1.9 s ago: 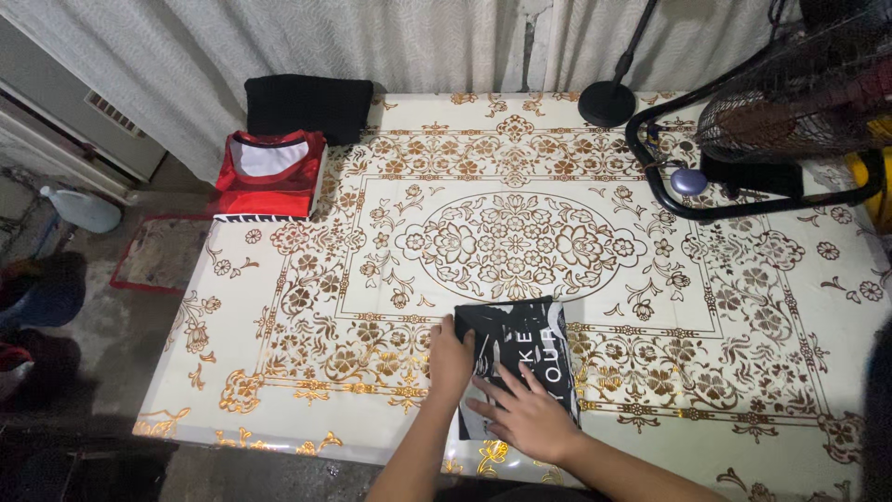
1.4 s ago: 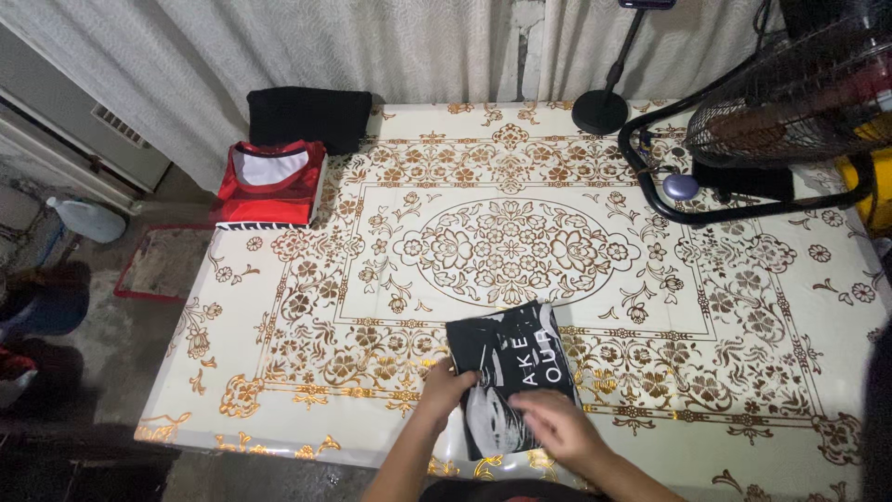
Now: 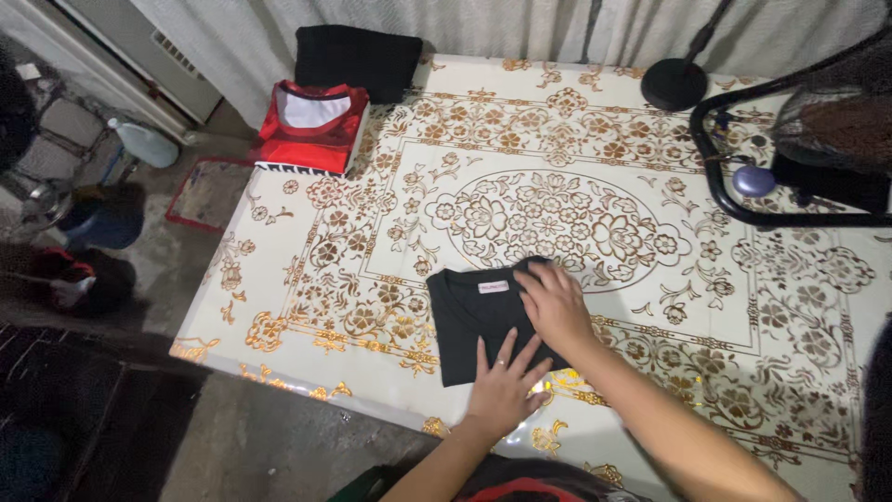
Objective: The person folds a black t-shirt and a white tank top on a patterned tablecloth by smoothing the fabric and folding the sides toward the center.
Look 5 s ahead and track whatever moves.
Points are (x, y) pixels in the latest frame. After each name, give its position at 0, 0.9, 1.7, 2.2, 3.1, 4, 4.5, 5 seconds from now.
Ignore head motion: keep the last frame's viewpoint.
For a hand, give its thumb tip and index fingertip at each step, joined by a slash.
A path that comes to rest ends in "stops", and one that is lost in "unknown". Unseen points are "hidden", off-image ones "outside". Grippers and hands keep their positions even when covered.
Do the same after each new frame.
black t-shirt: (495, 323) (498, 319) (313, 180) (292, 124) (281, 104) hidden hidden hidden
left hand: (547, 398)/(546, 361) (453, 344)/(421, 330) (283, 195)/(304, 182) (286, 142)/(295, 138) (262, 292)/(259, 289) outside outside outside
right hand: (524, 298)/(519, 278) (544, 321)/(557, 305) (393, 195)/(383, 198) (343, 143)/(349, 124) (322, 259)/(325, 244) outside outside outside

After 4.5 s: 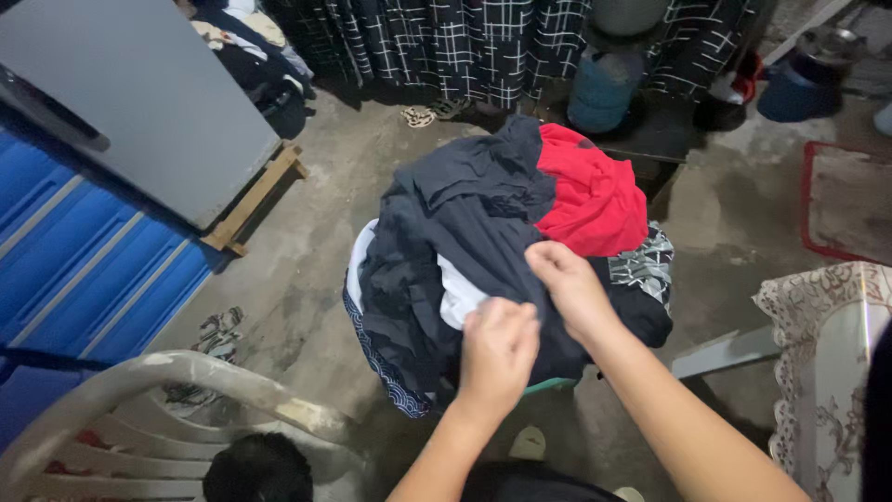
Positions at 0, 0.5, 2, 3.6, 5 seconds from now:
white tank top with black trim: (460, 296) (483, 306) (551, 329) outside outside
dark gray garment: (477, 216) (482, 206) (535, 157) hidden hidden
left hand: (535, 323)/(534, 312) (570, 338)/(568, 332) (515, 293)/(521, 288) outside outside
right hand: (527, 254)/(524, 252) (561, 264)/(560, 252) (630, 89)/(610, 64) unknown

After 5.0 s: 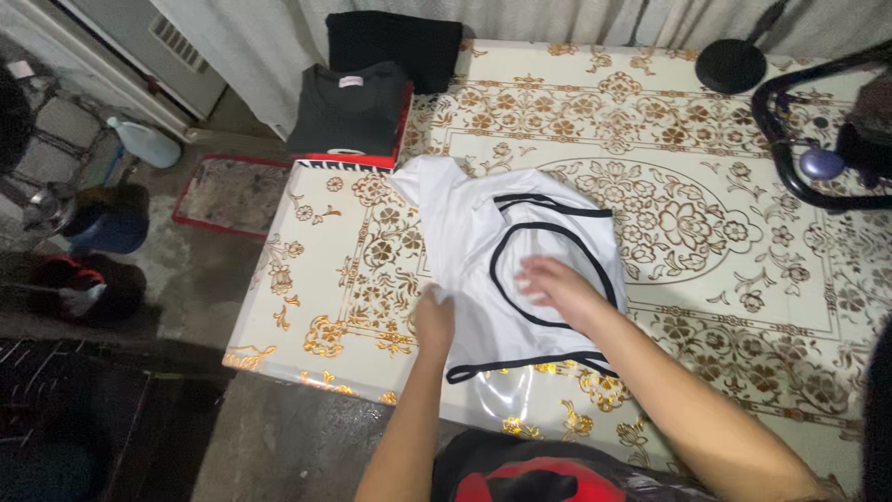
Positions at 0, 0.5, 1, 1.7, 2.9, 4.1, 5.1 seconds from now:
white tank top with black trim: (505, 265) (555, 274) (574, 241) (608, 183) (576, 207) (614, 292) (585, 286)
left hand: (449, 295)/(428, 282) (513, 350)/(514, 339) (449, 209)/(436, 210) (388, 4)/outside (464, 210)/(444, 201) (171, 256)/(208, 258) (421, 284)/(411, 292)
right hand: (533, 273)/(526, 270) (709, 242)/(688, 234) unknown

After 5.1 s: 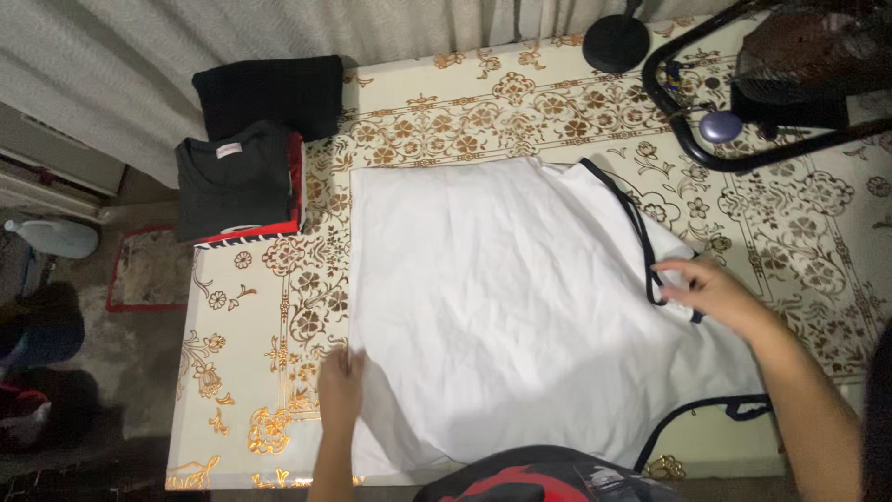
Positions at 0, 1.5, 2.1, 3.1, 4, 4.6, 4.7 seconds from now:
white tank top with black trim: (523, 314) (551, 327) (543, 337) (540, 355) (541, 356) (556, 328) (556, 313)
left hand: (361, 351)/(355, 358) (320, 459)/(320, 453) (321, 467)/(316, 448) (314, 470)/(317, 456) (327, 498)/(329, 480) (326, 477)/(330, 455) (319, 433)/(322, 409)
right hand: (666, 295)/(660, 269) (793, 426)/(826, 407) (596, 446)/(612, 446) (650, 490)/(658, 490) outside/(590, 473) (659, 455)/(646, 435) (658, 413)/(647, 395)

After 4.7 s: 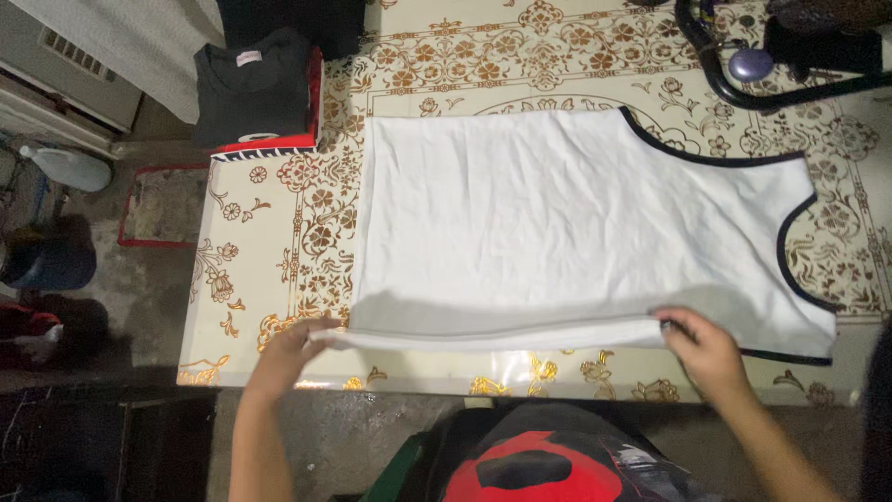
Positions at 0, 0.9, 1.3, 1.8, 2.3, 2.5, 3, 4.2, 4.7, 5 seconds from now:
white tank top with black trim: (571, 237) (566, 229) (567, 233) (522, 274) (523, 276) (520, 273) (520, 269) (526, 272) (532, 269) (522, 271)
left hand: (332, 347)/(335, 327) (352, 252)/(333, 246) (352, 311)/(334, 293) (303, 354)/(283, 337) (571, 288)/(574, 275) (573, 292)/(568, 290) (570, 295)/(568, 285) (337, 286)/(333, 275) (349, 286)/(341, 272) (389, 288)/(369, 273)
right hand: (667, 338)/(657, 322) (731, 272)/(715, 256) (817, 345)/(811, 331) (774, 368)/(775, 364) (775, 373)/(780, 360) (786, 372)/(786, 362) (789, 372)/(786, 362) (573, 287)/(572, 272) (575, 280)/(578, 268) (564, 232)/(565, 208)

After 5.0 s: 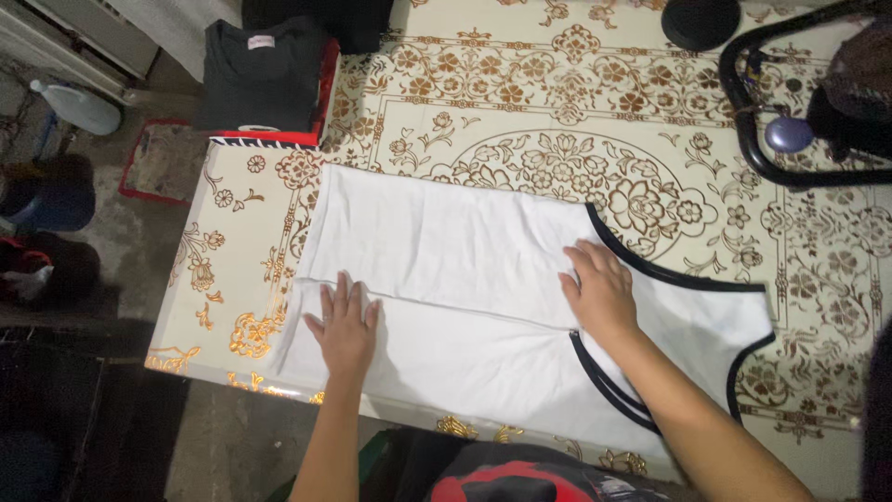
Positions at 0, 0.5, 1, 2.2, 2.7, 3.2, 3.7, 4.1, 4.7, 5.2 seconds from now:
white tank top with black trim: (513, 310) (512, 306) (503, 340) (519, 347) (520, 350) (521, 351) (521, 355) (517, 362) (434, 353) (472, 355)
left hand: (374, 302)/(356, 283) (342, 190)/(353, 166) (292, 285)/(294, 270) (544, 403)/(556, 384) (549, 397)/(564, 391) (553, 404)/(563, 392) (413, 311)/(395, 285) (311, 312)/(290, 298) (205, 302)/(208, 294) (484, 394)/(483, 343)
right hand: (563, 277)/(569, 251) (582, 216)/(578, 192) (588, 317)/(594, 307) (726, 297)/(735, 280) (766, 326)/(765, 336) (777, 304)/(778, 313) (590, 350)/(601, 328) (529, 371)/(536, 339) (466, 364)/(466, 329) (497, 345)/(479, 320)

